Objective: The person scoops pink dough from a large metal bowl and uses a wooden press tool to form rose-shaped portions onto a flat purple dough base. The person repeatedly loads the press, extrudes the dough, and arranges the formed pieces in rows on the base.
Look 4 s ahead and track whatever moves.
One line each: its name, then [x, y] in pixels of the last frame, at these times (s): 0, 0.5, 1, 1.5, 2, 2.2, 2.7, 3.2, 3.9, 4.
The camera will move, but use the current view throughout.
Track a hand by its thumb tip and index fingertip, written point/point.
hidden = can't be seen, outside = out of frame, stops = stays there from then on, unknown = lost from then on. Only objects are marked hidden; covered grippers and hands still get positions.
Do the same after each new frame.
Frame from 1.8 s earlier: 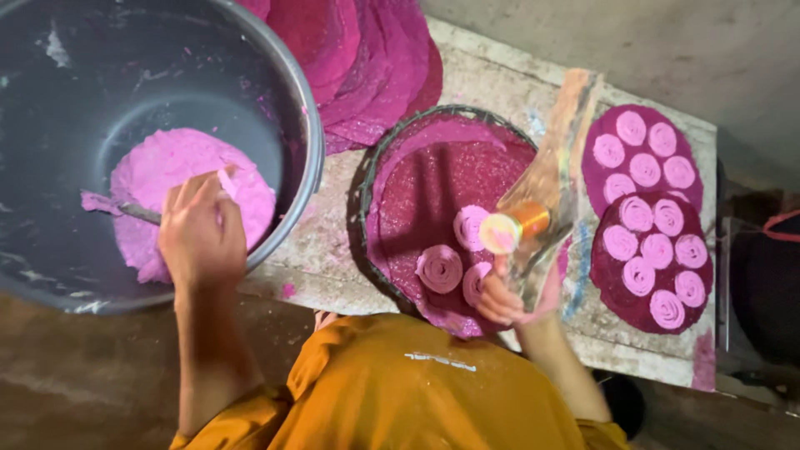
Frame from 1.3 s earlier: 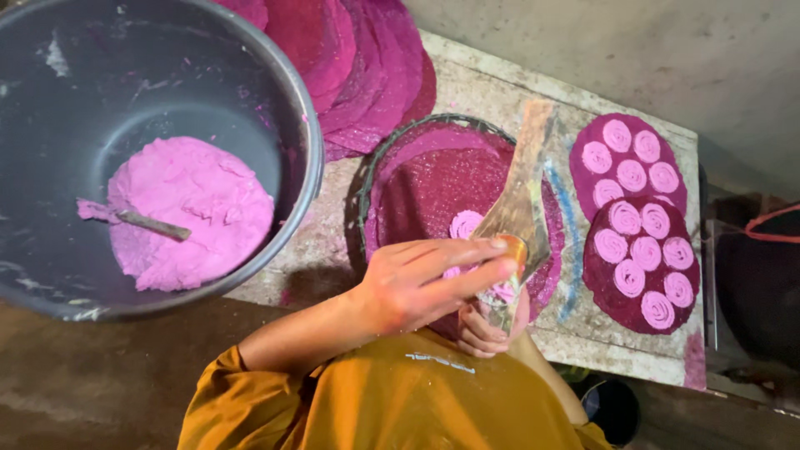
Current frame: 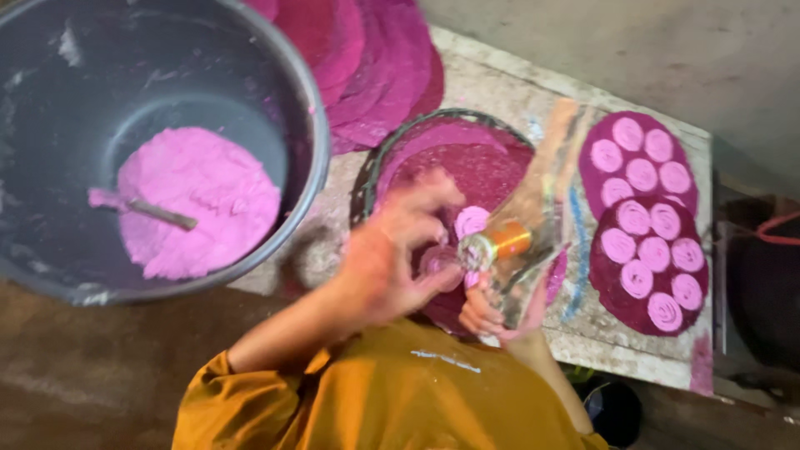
wooden dough press with orange nozzle: [531, 225] [554, 200] [467, 195] [452, 184] [456, 174] [456, 188] [446, 178] [456, 163] [459, 156] [452, 164]
left hand: [457, 268]/[436, 235] [234, 222]/[234, 194] [379, 113]/[408, 134] [371, 115]/[393, 136] [372, 97]/[399, 120] [370, 112]/[395, 135] [362, 102]/[387, 126] [377, 81]/[397, 105] [386, 74]/[404, 97] [380, 80]/[398, 103]
right hand: [552, 259]/[488, 287] [580, 242]/[499, 258] [508, 216]/[504, 247] [485, 208]/[479, 210] [490, 200]/[483, 206] [494, 212]/[493, 228] [481, 206]/[481, 227] [486, 189]/[479, 193] [489, 183]/[483, 183] [486, 190]/[476, 190]

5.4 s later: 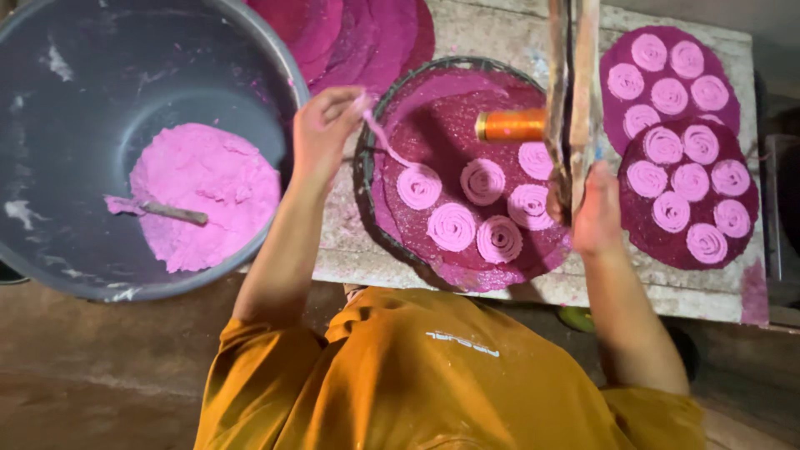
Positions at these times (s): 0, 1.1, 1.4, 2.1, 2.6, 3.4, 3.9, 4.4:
wooden dough press with orange nozzle: [569, 122] [593, 186] [601, 194] [589, 186] [584, 178] [288, 426] [150, 367] outside
thin dough-scooping stick: [165, 211] [165, 211] [165, 211] [165, 211] [165, 211] [165, 211] [165, 211] [159, 230]
left hand: [362, 102]/[362, 90] [448, 184]/[459, 172] [439, 180]/[448, 167] [438, 170]/[448, 155] [244, 201]/[221, 186] outside/[298, 375] [71, 430]/[125, 384] outside
right hand: [608, 165]/[557, 177] [609, 234]/[568, 233] [613, 240]/[570, 238] [601, 238]/[559, 239] [598, 235]/[557, 232] [330, 432]/[324, 369] [221, 229]/[180, 237] [122, 290]/[130, 260]

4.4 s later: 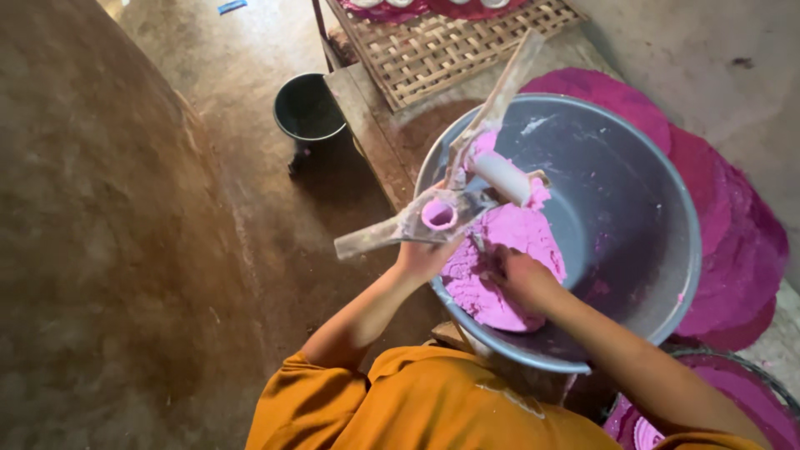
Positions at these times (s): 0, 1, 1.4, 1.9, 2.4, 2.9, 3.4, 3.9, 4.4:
wooden dough press with orange nozzle: [460, 194] [443, 204] [446, 208] [490, 224] [519, 272] [515, 261] [515, 247] [510, 232] [489, 185]
thin dough-scooping stick: [481, 246] hidden hidden [583, 314] [532, 301] [528, 294] [527, 291] [524, 265] [537, 180]
left hand: [466, 227]/[451, 185] [458, 231]/[446, 198] [461, 226]/[450, 196] [491, 251]/[496, 220] [525, 289]/[533, 266] [524, 266]/[544, 232] [523, 266]/[543, 221] [517, 266]/[529, 237] [514, 214]/[513, 183]
right hand: [485, 271]/[497, 259] [489, 220]/[488, 203] [511, 300]/[503, 285] [619, 337]/[590, 319] [583, 339]/[572, 309] [584, 326]/[582, 302] [580, 329]/[577, 297] [575, 297]/[577, 274] [591, 262]/[592, 214]

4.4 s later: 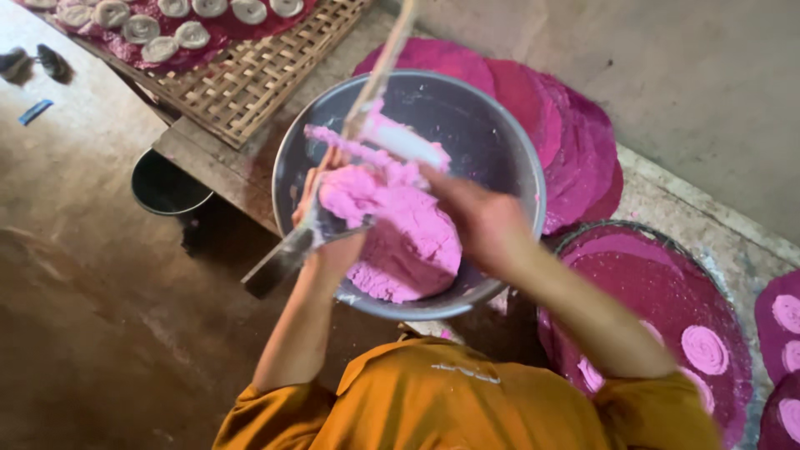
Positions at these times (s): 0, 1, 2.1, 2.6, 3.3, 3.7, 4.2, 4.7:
wooden dough press with orange nozzle: [338, 181] [338, 155] [698, 393] [783, 419] [788, 372] [696, 354] [669, 322] [674, 323]
thin dough-scooping stick: [381, 159] [416, 242] [471, 253] stops
round woven tray lined with purple mats: [648, 335] [648, 335] [648, 335] [593, 322] [636, 312] [643, 320] stops
left hand: [372, 198]/[359, 171] [355, 202]/[355, 182] [658, 372]/[665, 378] [584, 261]/[576, 223] [560, 321]/[534, 272] [652, 258]/[705, 252] [604, 235]/[620, 240] [599, 232]/[617, 238]
right hand: [440, 212]/[418, 172] [432, 253]/[421, 223] outside/[763, 384] outside outside/[733, 396] [742, 403]/[669, 408] [714, 373]/[680, 406] [724, 375]/[694, 409]

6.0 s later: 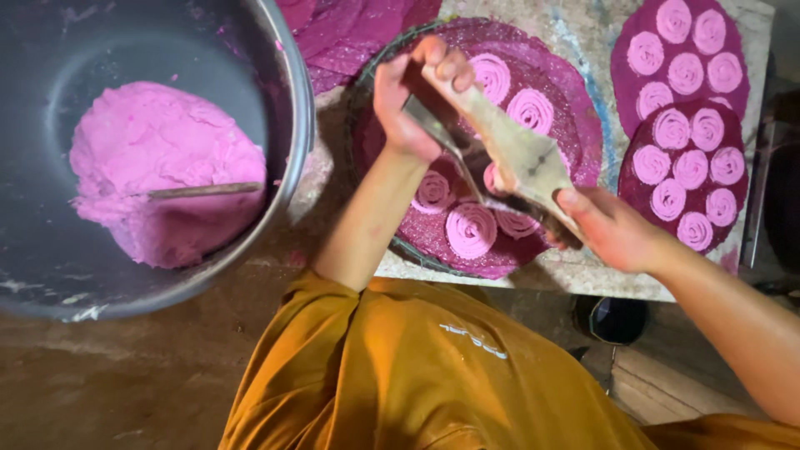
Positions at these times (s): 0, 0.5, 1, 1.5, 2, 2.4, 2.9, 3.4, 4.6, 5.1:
wooden dough press with orange nozzle: [512, 156] [479, 173] [543, 203] [590, 183] [608, 213] [617, 211] [637, 205] [643, 191] [480, 159] [494, 163]
round woven tray lined with purple mats: [475, 148] [475, 148] [475, 148] [475, 148] [475, 148] [475, 148] [475, 148] [492, 148] [483, 150] [483, 150]
left hand: [396, 55]/[423, 64] [366, 57]/[394, 70] [453, 166]/[479, 139] [480, 182]/[487, 168] [460, 159]/[468, 147] [458, 161]/[466, 144] [331, 115]/[338, 109] [398, 150]/[420, 120] [369, 55]/[403, 85] [367, 62]/[406, 93]
right hand: [561, 192]/[544, 227] [532, 203]/[518, 242] [618, 247]/[566, 259] [638, 246]/[574, 232] [627, 269]/[565, 242] [636, 272]/[567, 241] [652, 268]/[587, 239] [657, 252]/[588, 214] [522, 182]/[521, 203] [538, 186]/[535, 212]

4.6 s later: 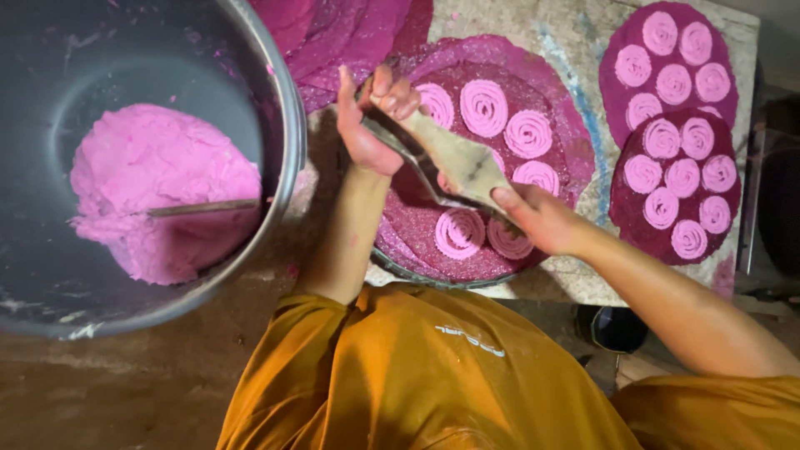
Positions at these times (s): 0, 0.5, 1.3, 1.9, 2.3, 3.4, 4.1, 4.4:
wooden dough press with orange nozzle: [456, 169] [468, 172] [479, 173] [485, 143] [549, 135] [462, 156] [446, 161] [477, 142]
left hand: [343, 69]/[376, 97] [339, 75]/[377, 104] [348, 73]/[382, 99] [410, 209]/[410, 180] [322, 192]/[334, 189] [343, 73]/[376, 101] [324, 71]/[359, 94] [369, 59]/[398, 81]
right hand: [500, 191]/[504, 213] [514, 194]/[516, 221] [525, 197]/[518, 201] [524, 184]/[511, 190] [592, 190]/[554, 167] [500, 179]/[505, 189] [494, 185]/[492, 197] [522, 170]/[527, 183]

